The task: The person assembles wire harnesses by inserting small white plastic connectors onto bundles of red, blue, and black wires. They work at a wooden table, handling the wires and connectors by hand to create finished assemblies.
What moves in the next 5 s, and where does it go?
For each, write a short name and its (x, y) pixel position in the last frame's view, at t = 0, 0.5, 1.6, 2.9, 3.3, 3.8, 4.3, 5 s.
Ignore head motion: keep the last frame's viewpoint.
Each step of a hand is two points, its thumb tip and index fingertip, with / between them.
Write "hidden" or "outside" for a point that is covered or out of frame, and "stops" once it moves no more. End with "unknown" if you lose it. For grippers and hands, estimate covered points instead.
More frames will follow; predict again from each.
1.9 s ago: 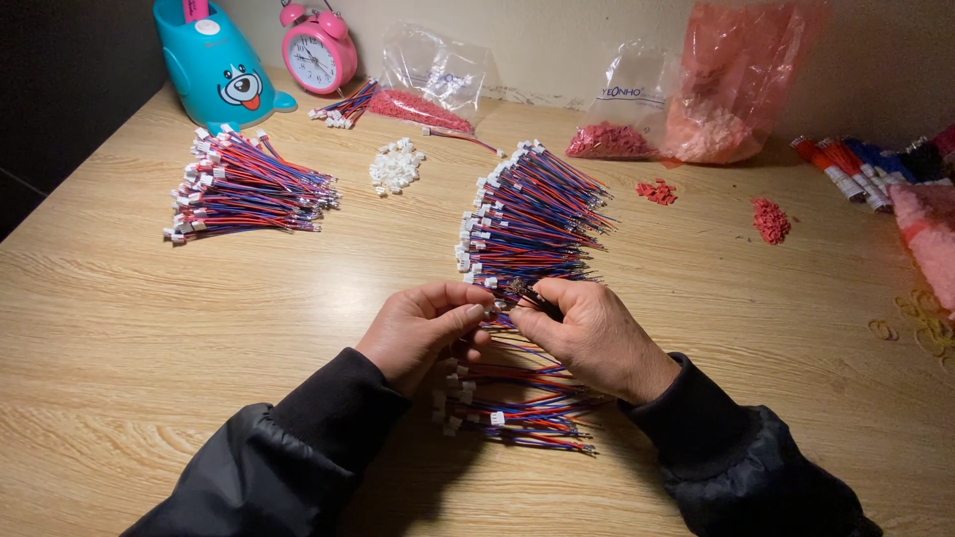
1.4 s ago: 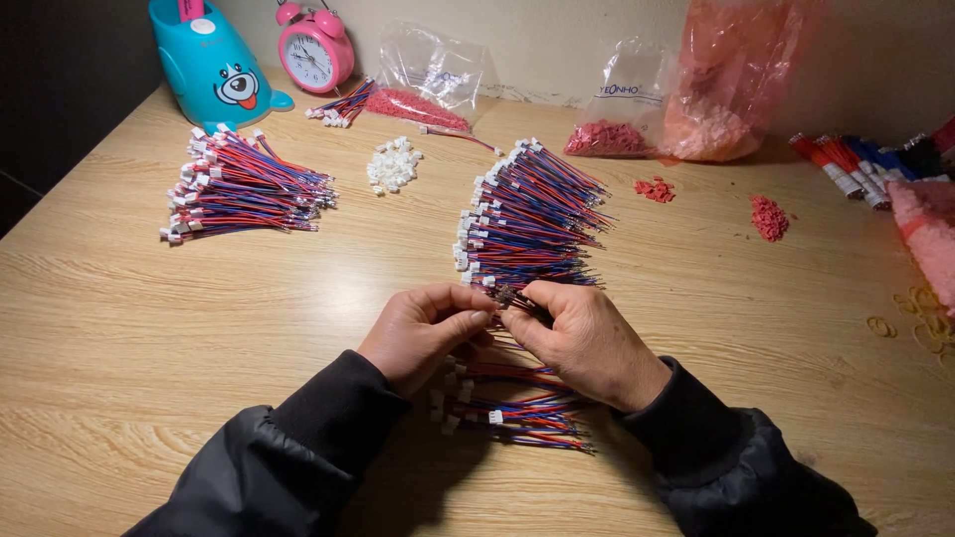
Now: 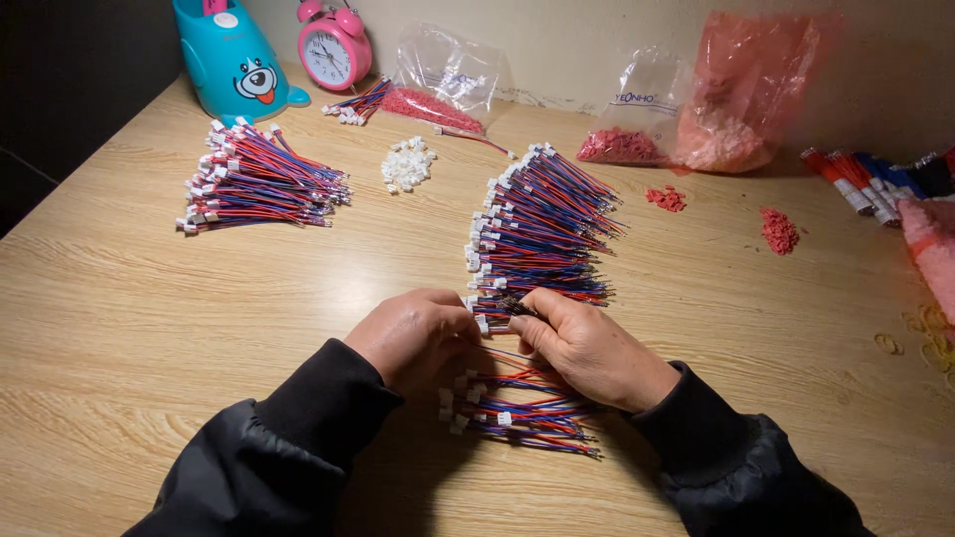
bundle of black wires: (525, 312) (526, 314) (540, 298) (547, 299) (542, 302) (541, 300) (532, 309) (513, 314)
red-blue wire harness with white connector: (507, 357) (509, 330) (515, 322) (515, 321) (514, 321) (513, 321) (510, 322) (503, 311)
left hand: (473, 352)/(475, 345) (494, 322)/(493, 303) (499, 317)/(497, 310) (500, 316)/(502, 303) (490, 308)/(495, 289) (491, 307)/(495, 288) (493, 311)/(496, 291) (477, 296)/(487, 267)
right hand: (515, 317)/(517, 336) (509, 324)/(513, 339) (513, 299)/(510, 310) (517, 302)/(518, 304) (516, 310)/(520, 312) (515, 304)/(519, 308) (512, 313)/(510, 318) (521, 323)/(515, 331)

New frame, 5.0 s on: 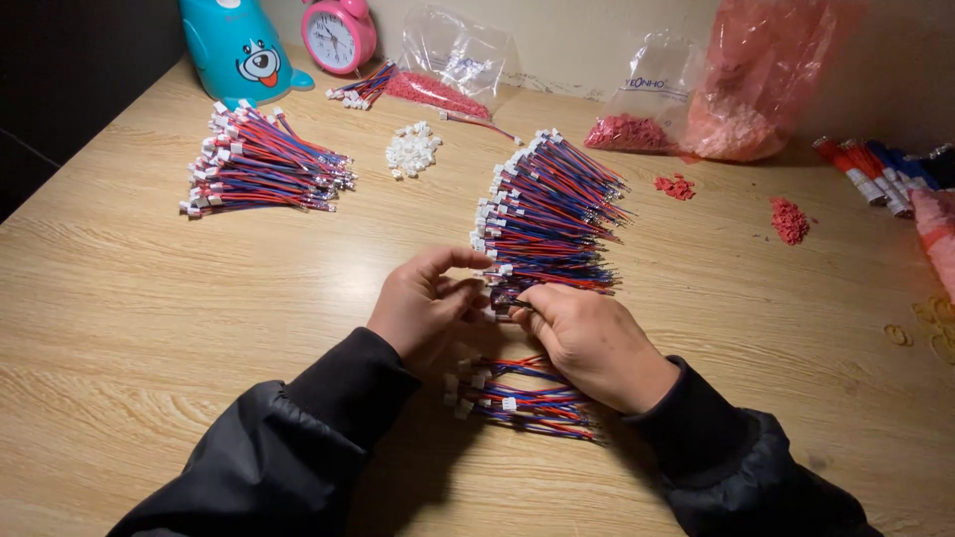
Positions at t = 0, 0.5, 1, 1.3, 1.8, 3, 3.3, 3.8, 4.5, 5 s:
bundle of black wires: (519, 303) (533, 265) (532, 294) (536, 284) (535, 298) (551, 295) (548, 294) (549, 293) (544, 294) (538, 304)
red-blue wire harness with white connector: hidden hidden (521, 358) (534, 363) (529, 323) (527, 320) (525, 321) (521, 318) stops
left hand: (483, 285)/(493, 256) (476, 365)/(477, 348) (480, 334)/(483, 323) (489, 342)/(491, 333) (503, 312)/(504, 296) (501, 305)/(502, 296) (501, 302)/(501, 294) (496, 298)/(506, 291) (498, 296)/(505, 291) (502, 305)/(506, 298)
right hand: (527, 313)/(521, 320) (516, 269)/(519, 282) (519, 300)/(519, 321) (516, 296)/(522, 306) (516, 312)/(515, 319) (517, 299)/(517, 299) (521, 295)/(515, 297) (524, 304)/(521, 302) (526, 306)/(526, 310) (520, 316)/(522, 318)

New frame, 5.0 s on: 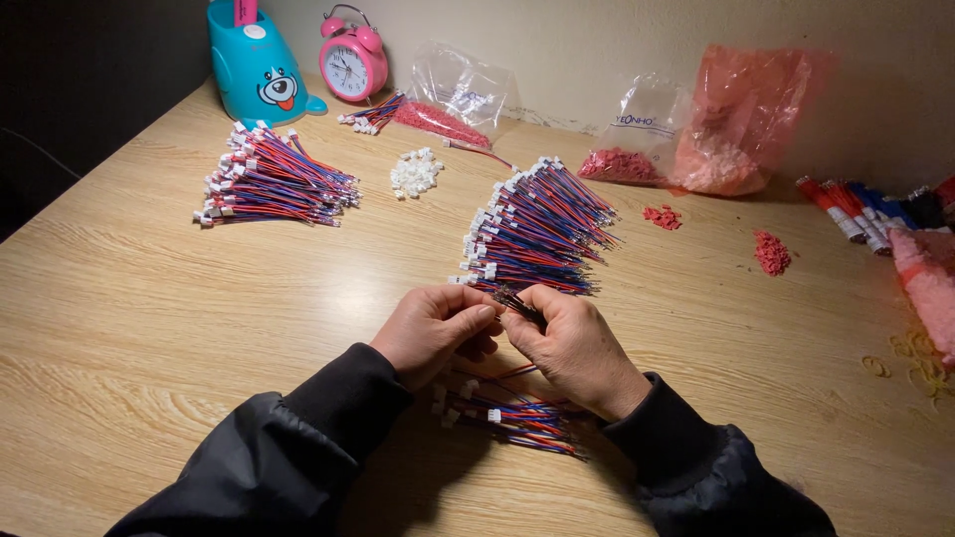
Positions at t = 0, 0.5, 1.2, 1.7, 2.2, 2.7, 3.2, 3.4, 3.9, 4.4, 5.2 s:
bundle of black wires: (525, 310) (561, 267) (509, 313) (511, 317) (531, 306) (535, 304) (534, 304) (534, 306) (530, 309) (509, 346) (530, 318)
red-blue wire harness with white connector: (506, 322) (521, 310) hidden hidden hidden hidden hidden hidden hidden hidden hidden
red-blue wire harness with white connector: hidden hidden (514, 366) (501, 333) (503, 325) (503, 319) (505, 320) (507, 321) (503, 323) (507, 308) hidden
left hand: (492, 312)/(497, 307) (476, 301)/(481, 274) (464, 339)/(472, 335) (485, 322)/(489, 318) (485, 321)/(490, 314) (483, 317)/(487, 290) (484, 320)/(486, 288) (487, 323)/(488, 290) (492, 325)/(493, 293) (478, 319)/(482, 286) (492, 318)/(495, 310)
right hand: (508, 321)/(510, 324) (547, 268)/(537, 281) (504, 316)/(504, 330) (501, 327)/(502, 341) (501, 313)/(502, 320) (512, 309)/(510, 314) (517, 307)/(512, 317) (516, 307)/(513, 318) (512, 316)/(507, 324) (498, 351)/(501, 353) (520, 330)/(514, 331)

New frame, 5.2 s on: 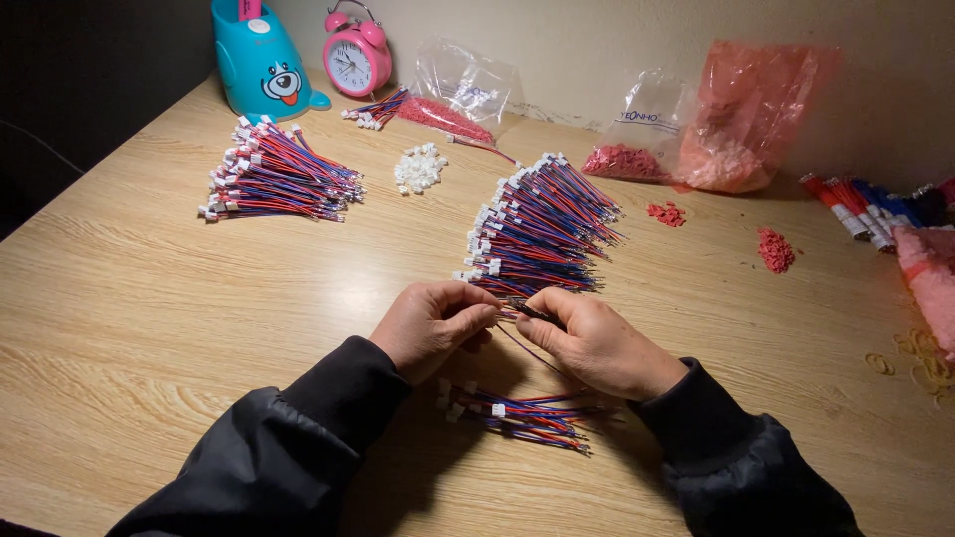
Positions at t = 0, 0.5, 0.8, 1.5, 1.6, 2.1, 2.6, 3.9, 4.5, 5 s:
bundle of black wires: (534, 313) (528, 320) (525, 322) (519, 304) (519, 304) (540, 300) (540, 303) (526, 313) (534, 335) (532, 304)
red-blue wire harness with white connector: (528, 349) (526, 359) (522, 345) (524, 347) (524, 347) (531, 343) (513, 321) (504, 310) hidden hidden
red-blue wire harness with white connector: hidden hidden hidden hidden hidden hidden hidden hidden (533, 369) (543, 348)
left hand: (496, 313)/(499, 305) (499, 310)/(502, 307) (497, 305)/(501, 303) (506, 310)/(505, 301) (504, 309)/(503, 301) (502, 313)/(504, 307) (491, 302)/(500, 296) (485, 296)/(488, 280) (499, 306)/(506, 305) (499, 311)/(505, 302)
right hand: (524, 326)/(518, 327) (510, 331)/(507, 332) (505, 342)/(504, 335) (512, 315)/(510, 335) (513, 316)/(509, 334) (510, 307)/(507, 307) (518, 310)/(515, 313) (532, 328)/(527, 337) (516, 348)/(518, 356) (526, 313)/(526, 331)

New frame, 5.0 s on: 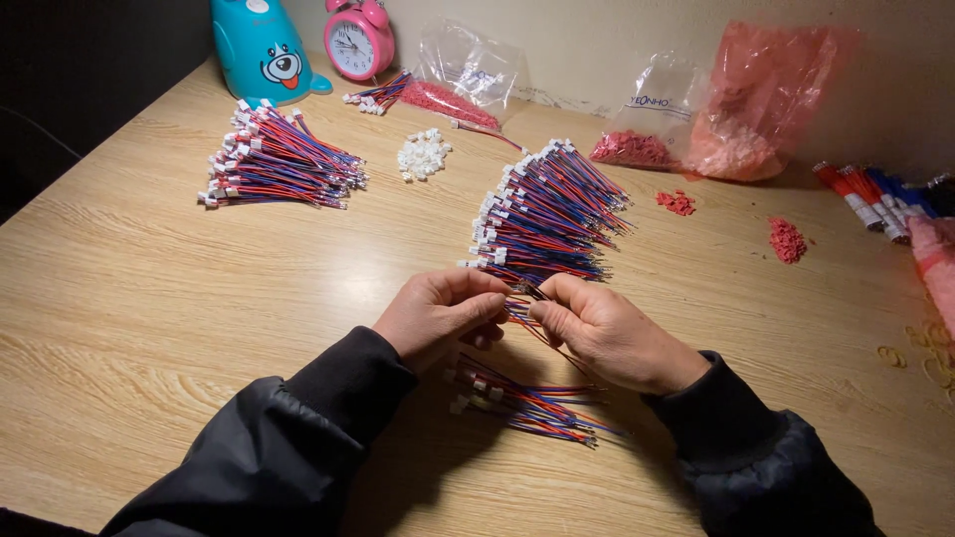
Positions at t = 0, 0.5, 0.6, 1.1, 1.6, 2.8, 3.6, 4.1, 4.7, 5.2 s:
bundle of black wires: (539, 294) (537, 297) (544, 292) (546, 291) (551, 290) (546, 293) (611, 245) (519, 345) (541, 301) (533, 304)
red-blue wire harness with white connector: (549, 339) (546, 340) (546, 336) (546, 335) (526, 318) (519, 309) (531, 310) (533, 307) hidden hidden
left hand: (504, 301)/(511, 292) (507, 299)/(510, 297) (504, 297)/(507, 296) (505, 297)/(507, 292) (501, 294)/(507, 289) (501, 294)/(508, 285) (483, 275)/(488, 269) (485, 275)/(493, 265) (503, 308)/(508, 297) (508, 317)/(509, 302)
right hand: (532, 303)/(532, 322) (519, 311)/(517, 317) (523, 302)/(518, 313) (522, 297)/(522, 317) (520, 304)/(521, 309) (529, 303)/(531, 316) (599, 250)/(594, 280) (520, 366)/(525, 365) (541, 312)/(539, 323) (528, 315)/(525, 327)

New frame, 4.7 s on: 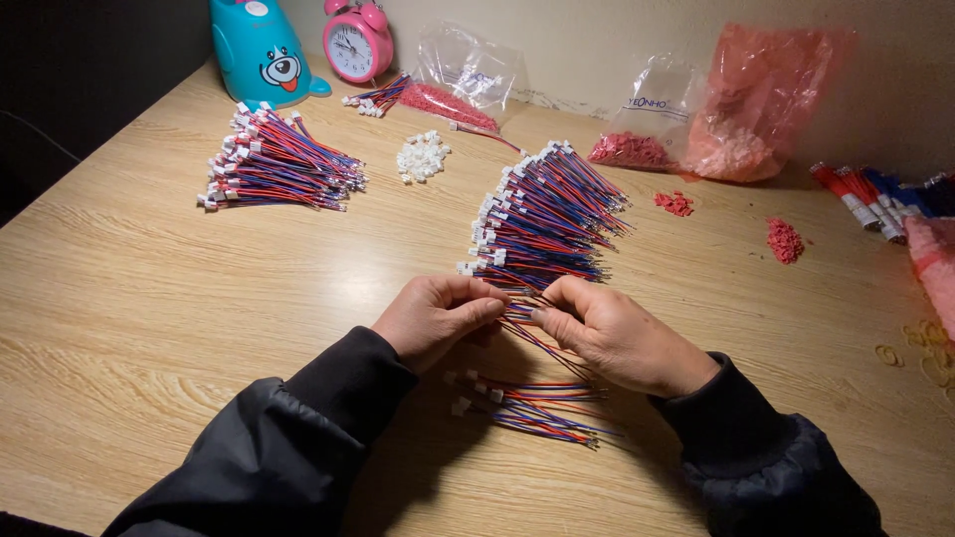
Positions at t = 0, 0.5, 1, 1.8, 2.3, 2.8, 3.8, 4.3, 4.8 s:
bundle of black wires: (540, 301) (532, 304) (546, 297) (550, 295) (550, 292) (543, 298) (538, 297) (551, 277) (532, 292)
red-blue wire harness with white connector: (543, 343) (535, 340) (533, 334) (532, 344) (534, 344) (518, 331) (528, 337) (531, 338) (529, 322)
left hand: (503, 309)/(507, 298) (508, 318)/(509, 302) (502, 306)/(504, 298) (495, 295)/(500, 290) (498, 292)/(499, 292) (503, 290)/(502, 290) (508, 291)/(507, 288) (496, 283)/(488, 268) (490, 282)/(488, 267)
right hand: (541, 313)/(539, 323) (528, 316)/(525, 328) (526, 310)/(523, 314) (525, 307)/(527, 309) (527, 304)/(530, 308) (525, 312)/(531, 315) (519, 303)/(520, 314) (542, 277)/(532, 287) (524, 304)/(521, 326)

